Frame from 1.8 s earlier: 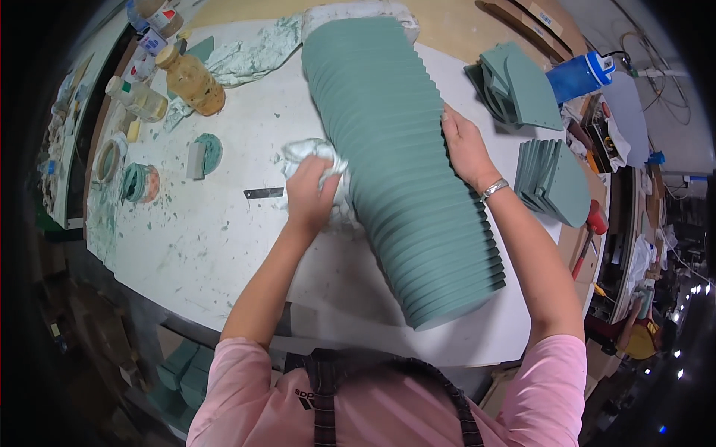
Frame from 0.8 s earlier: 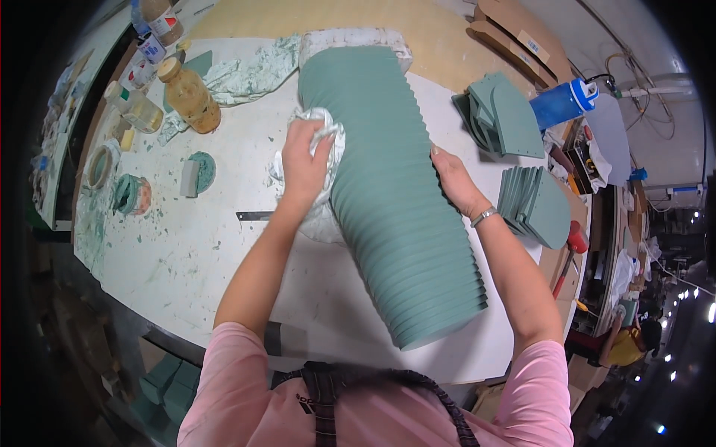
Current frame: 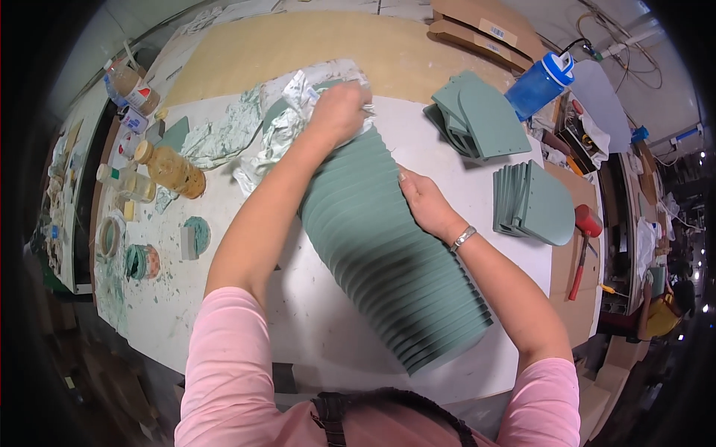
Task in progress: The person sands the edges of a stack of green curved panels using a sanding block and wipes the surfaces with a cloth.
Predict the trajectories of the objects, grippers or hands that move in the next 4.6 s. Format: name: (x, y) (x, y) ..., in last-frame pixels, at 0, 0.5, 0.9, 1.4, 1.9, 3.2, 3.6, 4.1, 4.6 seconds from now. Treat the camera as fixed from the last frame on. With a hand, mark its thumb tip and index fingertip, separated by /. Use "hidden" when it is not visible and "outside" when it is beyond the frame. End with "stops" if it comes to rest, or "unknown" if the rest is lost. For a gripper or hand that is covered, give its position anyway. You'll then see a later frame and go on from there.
white stained wiping cloth: (289, 123) (287, 112) (302, 98) (272, 149) (265, 137) (284, 184) (290, 135) (301, 127) (275, 119)
long stack of green curved panels: (375, 229) (373, 225) (368, 216) (367, 211) (365, 211) (375, 220) (377, 223) (377, 223) (372, 218)
left hand: (355, 112)/(358, 104) (343, 108)/(343, 101) (349, 89)/(346, 83) (298, 108)/(298, 100) (302, 100)/(298, 95) (291, 160)/(283, 141) (337, 127)/(352, 123) (346, 123)/(360, 119) (327, 89)/(328, 80)
right hand: (404, 174)/(390, 162) (405, 175)/(394, 164) (408, 177)/(400, 170) (411, 177)/(405, 175) (409, 179)/(400, 178) (413, 173)/(423, 192) (413, 173)/(423, 192) (410, 174)/(415, 192) (409, 174)/(415, 191)

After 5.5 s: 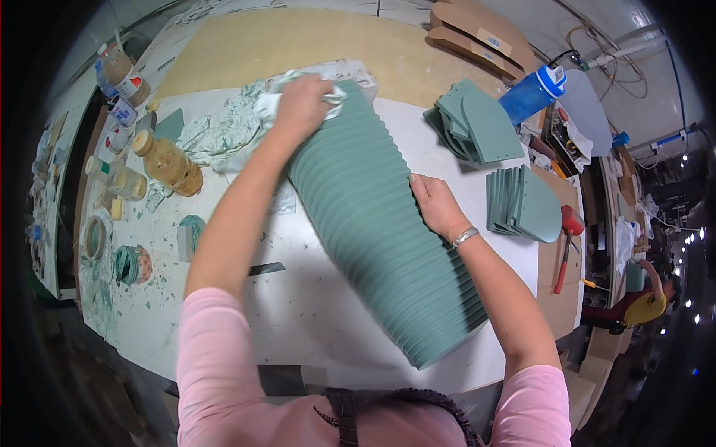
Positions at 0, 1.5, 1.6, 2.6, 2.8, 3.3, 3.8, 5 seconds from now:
white stained wiping cloth: (280, 112) (277, 123) (274, 123) (342, 310) (342, 322) stops
light grey sanding block: (185, 242) (185, 242) (185, 242) (185, 242) (185, 242) (185, 242) (185, 242) (239, 166)
left hand: (329, 103)/(327, 94) (322, 111)/(321, 102) (336, 106)/(336, 96) (352, 322)/(354, 298) (304, 204)/(308, 192) (316, 120)/(305, 118) (320, 115)/(303, 113) (229, 179)/(228, 158)

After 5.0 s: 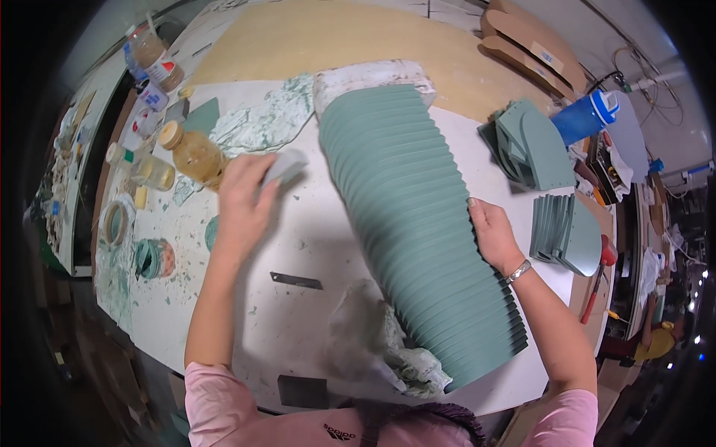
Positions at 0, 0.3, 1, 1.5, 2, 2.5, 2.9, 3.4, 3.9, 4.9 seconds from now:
light grey sanding block: (284, 169) (363, 117) (405, 110) (359, 116) (391, 98) (409, 93) (338, 113) (338, 153) (338, 172) (332, 213)
left hand: (272, 181)/(272, 158) (351, 124)/(357, 106) (385, 110)/(399, 97) (342, 119)/(356, 105) (387, 105)/(381, 90) (403, 104)/(394, 93) (343, 126)/(329, 119) (343, 159)/(329, 155) (344, 175)/(331, 175) (344, 218)/(340, 204)

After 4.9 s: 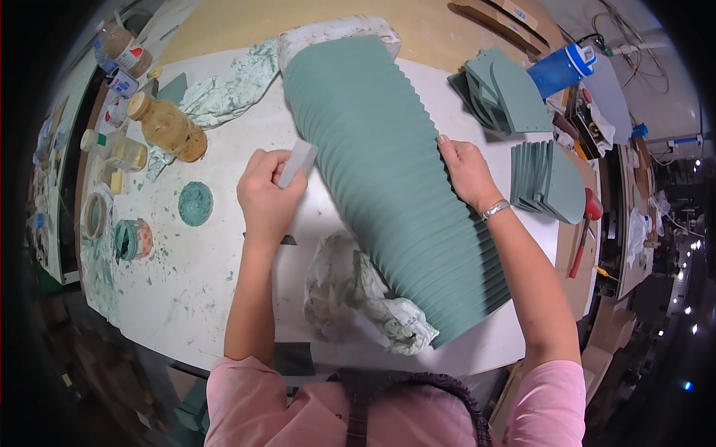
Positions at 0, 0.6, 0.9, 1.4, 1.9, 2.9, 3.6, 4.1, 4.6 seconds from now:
light grey sanding block: (296, 163) (381, 136) (436, 118) (354, 170) (346, 191) (316, 216) (360, 220) (400, 209) (341, 198)
left hand: (309, 167)/(304, 154) (356, 142)/(364, 125) (408, 120)/(418, 103) (325, 172)/(331, 151) (324, 190)/(332, 170) (301, 215)/(305, 194) (341, 221)/(346, 204) (385, 211)/(396, 193) (346, 196)/(333, 190)

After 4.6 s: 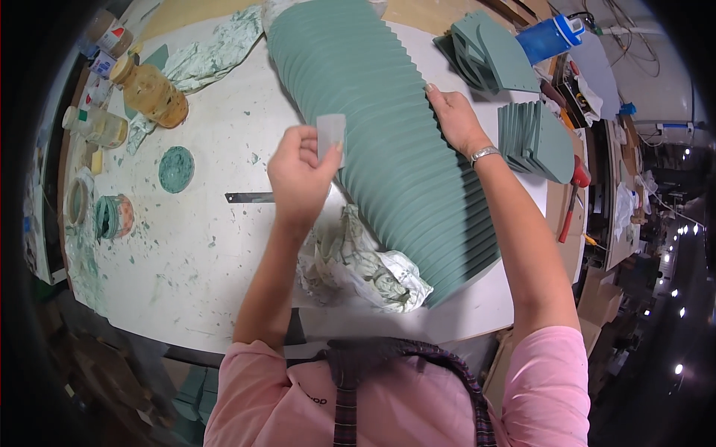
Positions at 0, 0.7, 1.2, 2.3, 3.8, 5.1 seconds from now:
white stained wiping cloth: (360, 268) (360, 268) (360, 268) (320, 129) (294, 135) (316, 86)
light grey sanding block: (330, 139) (291, 137) (234, 139) (179, 158) stops
left hand: (334, 146)/(320, 140) (306, 138)/(293, 141) (240, 141)/(231, 138) (370, 145)/(375, 135) (308, 114)/(308, 104) (388, 75)/(389, 72)

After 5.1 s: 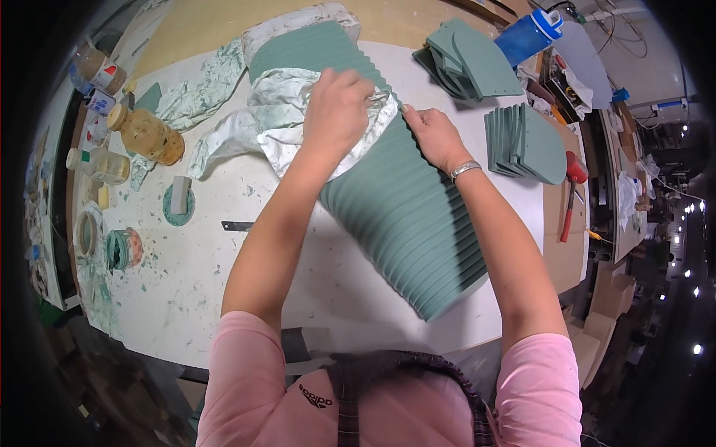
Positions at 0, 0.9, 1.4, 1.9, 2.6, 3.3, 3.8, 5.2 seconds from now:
white stained wiping cloth: (296, 121) (244, 149) (236, 114) (238, 95) (267, 225) (224, 286) stops
long stack of green curved panels: (373, 168) (370, 164) (368, 165) (370, 164) (373, 173) (386, 186) (390, 194) (386, 195)
dark grey square sanding pad: (292, 345) (292, 345) (292, 345) (292, 345) (292, 345) (270, 347) (249, 340) (249, 340)
left hand: (364, 101)/(365, 98) (258, 157)/(260, 132) (250, 96)/(247, 74) (255, 77)/(264, 45) (260, 253)/(267, 218) (296, 346)/(291, 315) (342, 188)/(329, 187) (313, 192)/(297, 178)
right hand: (403, 109)/(414, 139) (406, 106)/(420, 138) (407, 108)/(423, 140) (407, 109)/(426, 139) (438, 111)/(437, 117) (474, 320)/(493, 290) (458, 292)/(475, 251) (460, 290)/(462, 236)

